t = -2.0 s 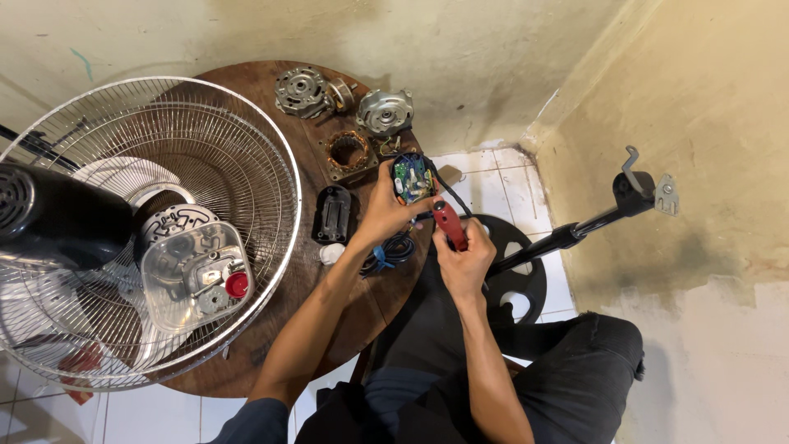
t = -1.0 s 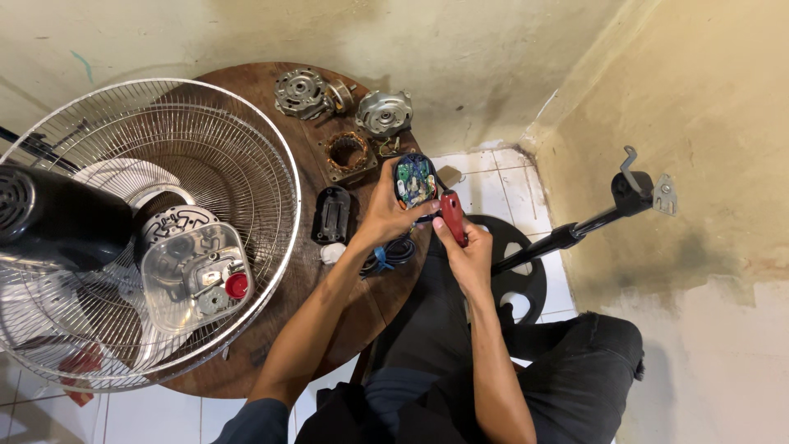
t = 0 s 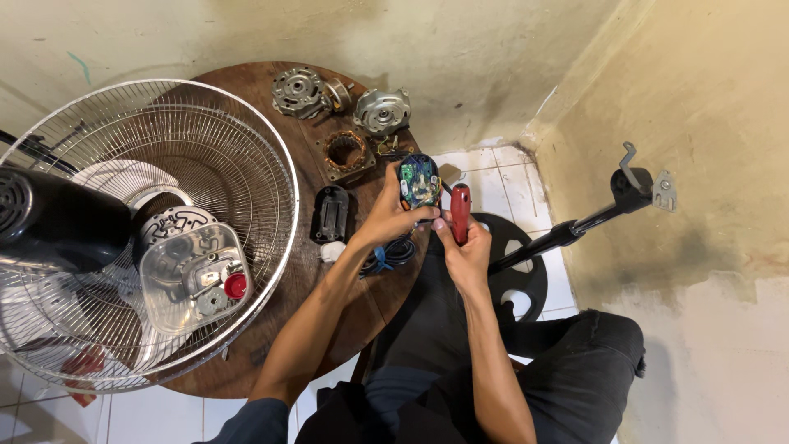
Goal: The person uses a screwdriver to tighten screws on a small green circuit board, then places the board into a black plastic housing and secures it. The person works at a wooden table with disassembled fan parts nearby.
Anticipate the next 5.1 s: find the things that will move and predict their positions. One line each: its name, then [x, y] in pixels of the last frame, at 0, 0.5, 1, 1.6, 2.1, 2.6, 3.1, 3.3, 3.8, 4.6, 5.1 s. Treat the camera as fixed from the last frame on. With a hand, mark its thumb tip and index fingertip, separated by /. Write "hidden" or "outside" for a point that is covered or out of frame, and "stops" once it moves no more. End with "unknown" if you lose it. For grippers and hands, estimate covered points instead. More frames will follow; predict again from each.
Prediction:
black housing with green circuit board: [419, 184] [415, 182] [417, 184] [417, 184] [418, 185] [419, 185] [421, 186] [422, 187] [442, 187] stops
left hand: [435, 210]/[414, 162] [431, 208]/[413, 162] [433, 209]/[410, 168] [435, 207]/[411, 166] [433, 213]/[417, 165] [434, 214]/[418, 164] [434, 213]/[418, 164] [437, 214]/[424, 167] [413, 239]/[414, 220] [415, 227]/[410, 190] [417, 218]/[417, 203]

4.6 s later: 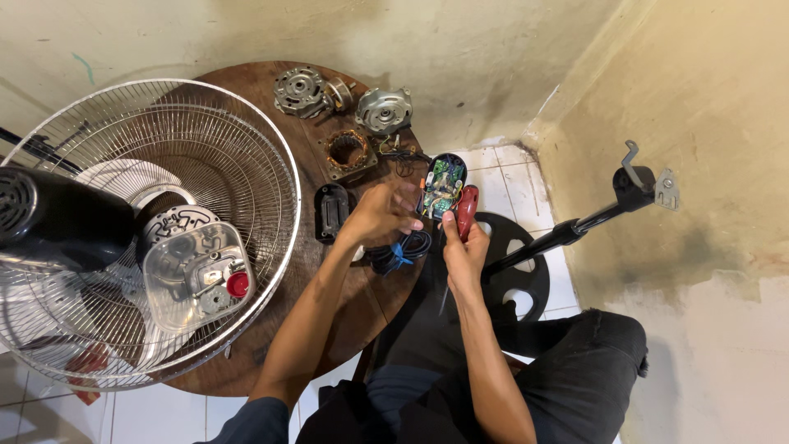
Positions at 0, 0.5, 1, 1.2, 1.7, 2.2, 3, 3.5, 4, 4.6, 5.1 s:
left hand: [416, 226]/[411, 190] [418, 217]/[418, 203] [420, 217]/[421, 210] [422, 219]/[425, 203] [418, 219]/[422, 202] [428, 203]/[420, 181] [418, 201]/[421, 192] [419, 199]/[422, 189] [425, 196]/[421, 187] [427, 197]/[416, 170] [425, 194]/[426, 184]

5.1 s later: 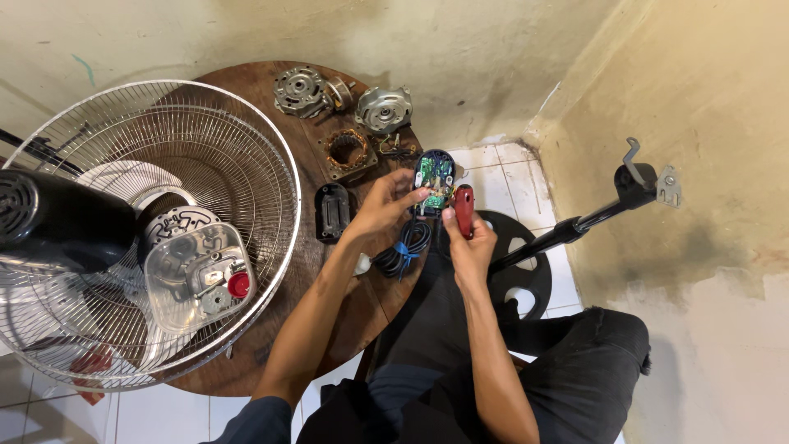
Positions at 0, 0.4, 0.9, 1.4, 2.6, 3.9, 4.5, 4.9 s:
red-handled screwdriver: [464, 213] [474, 217] [484, 218] [486, 215] [481, 220] [492, 212] [492, 213] [486, 209]
black housing with green circuit board: [434, 184] [442, 188] [449, 192] [449, 192] [456, 191] [460, 202] stops
left hand: [425, 193]/[427, 183] [433, 200]/[435, 188] [437, 206]/[441, 194] [429, 206]/[435, 167] [445, 208]/[447, 199] [451, 210]/[447, 199] [455, 218]/[458, 198] [451, 209]/[454, 191]
right hand: [448, 210]/[447, 215] [454, 210]/[458, 201] [449, 218]/[458, 212] [452, 213]/[469, 208] [457, 209]/[459, 210] [464, 208]/[470, 225] [466, 208]/[474, 226] [465, 214]/[471, 220]

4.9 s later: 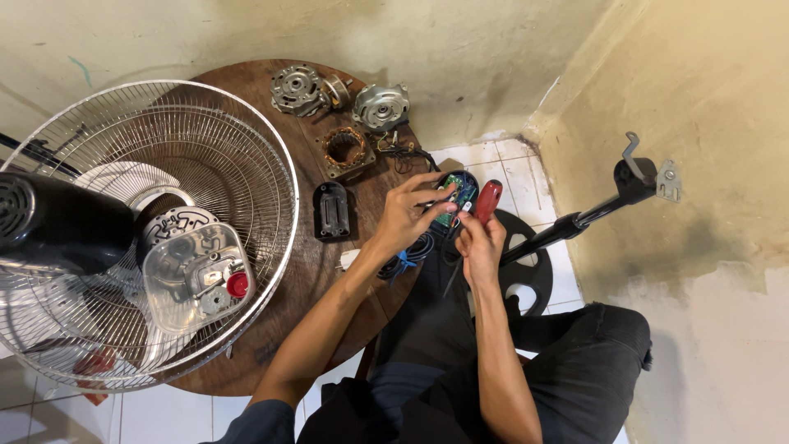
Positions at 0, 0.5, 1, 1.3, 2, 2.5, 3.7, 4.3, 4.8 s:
red-handled screwdriver: [485, 206] [483, 209] [481, 209] [484, 208] [448, 181] [375, 216] [376, 236] [439, 211] [470, 192]
black housing with green circuit board: [455, 197] [455, 198] [453, 198] [451, 200] [408, 181] [363, 177] [372, 181] [391, 184] [398, 180]
black plastic housing cover: [332, 211] [332, 211] [332, 211] [332, 211] [332, 211] [332, 211] [343, 226] [391, 246] [417, 210]
bundled black power cord with white plug: [406, 257] [406, 257] [406, 257] [406, 257] [386, 251] [380, 266] stops
left hand: [449, 207]/[452, 189] [447, 209]/[452, 189] [448, 203]/[448, 188] [449, 209]/[445, 172] [408, 180]/[406, 164] [364, 168]/[357, 159] [370, 174]/[363, 159] [389, 181]/[385, 167] [396, 189]/[393, 167]
right hand: [463, 212]/[470, 218] [449, 215]/[462, 215] [459, 209]/[461, 217] [458, 209]/[462, 218] [427, 179]/[433, 183] [354, 232]/[371, 233] [378, 248]/[373, 225] [416, 216]/[415, 214] [445, 199]/[445, 177]

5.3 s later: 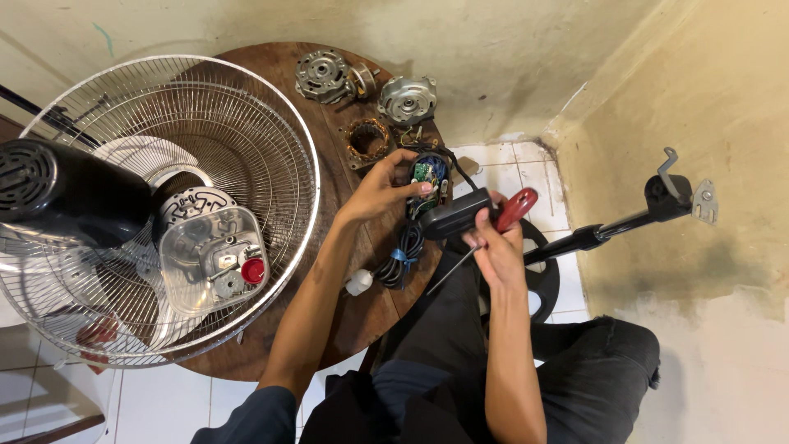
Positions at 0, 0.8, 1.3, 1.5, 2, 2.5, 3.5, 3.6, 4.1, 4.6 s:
red-handled screwdriver: [513, 212] [503, 216] [471, 227] [451, 231] [515, 221] [473, 218] [461, 225] stops
black plastic housing cover: [456, 215] [453, 202] [431, 230] [420, 230] [470, 193] [447, 193] [452, 195] stops
left hand: [427, 186]/[425, 163] [422, 184]/[423, 162] [431, 185]/[426, 162] [429, 185]/[423, 163] [431, 186]/[429, 164] [426, 190]/[430, 163] [435, 195]/[433, 170] [432, 197]/[432, 170] [431, 217]/[444, 167] [432, 217]/[444, 164]
right hand: [483, 212]/[487, 197] [475, 212]/[478, 204] [443, 229]/[462, 206] [433, 230]/[444, 209] [481, 215]/[490, 209] [455, 213]/[461, 211] [432, 222]/[458, 210] [433, 223]/[461, 202] [440, 221]/[457, 207] [439, 222]/[458, 214]

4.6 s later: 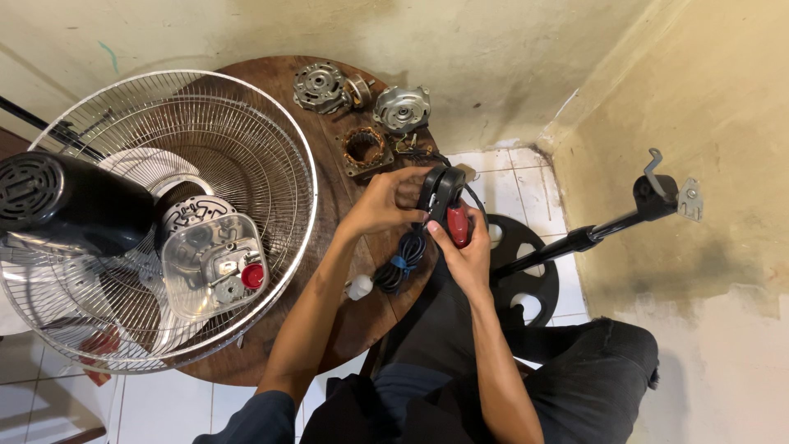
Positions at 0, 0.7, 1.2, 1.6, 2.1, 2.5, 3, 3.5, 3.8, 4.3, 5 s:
red-handled screwdriver: [457, 227] [459, 226] [455, 227] [460, 228] [458, 226] [455, 228] [460, 226] [461, 225] [464, 227] [460, 223] [474, 224]
black plastic housing cover: [446, 197] [445, 196] [443, 199] [444, 201] [440, 201] [438, 201] [441, 201] [442, 198] [443, 200] [430, 187] [433, 197]
left hand: [425, 220]/[435, 168] [421, 219]/[438, 168] [424, 214]/[436, 165] [425, 216]/[433, 180] [426, 221]/[435, 183] [423, 219]/[436, 181] [430, 222]/[439, 178] [429, 218]/[441, 178] [431, 218]/[442, 178] [430, 201]/[428, 165] [444, 210]/[438, 176]
right hand: [431, 224]/[451, 216] [427, 224]/[455, 211] [426, 224]/[448, 213] [431, 227]/[446, 213] [431, 229]/[441, 210] [428, 230]/[439, 205] [427, 230]/[440, 214] [428, 229]/[440, 210] [428, 229]/[441, 216] [439, 217]/[447, 208] [444, 225]/[445, 215]

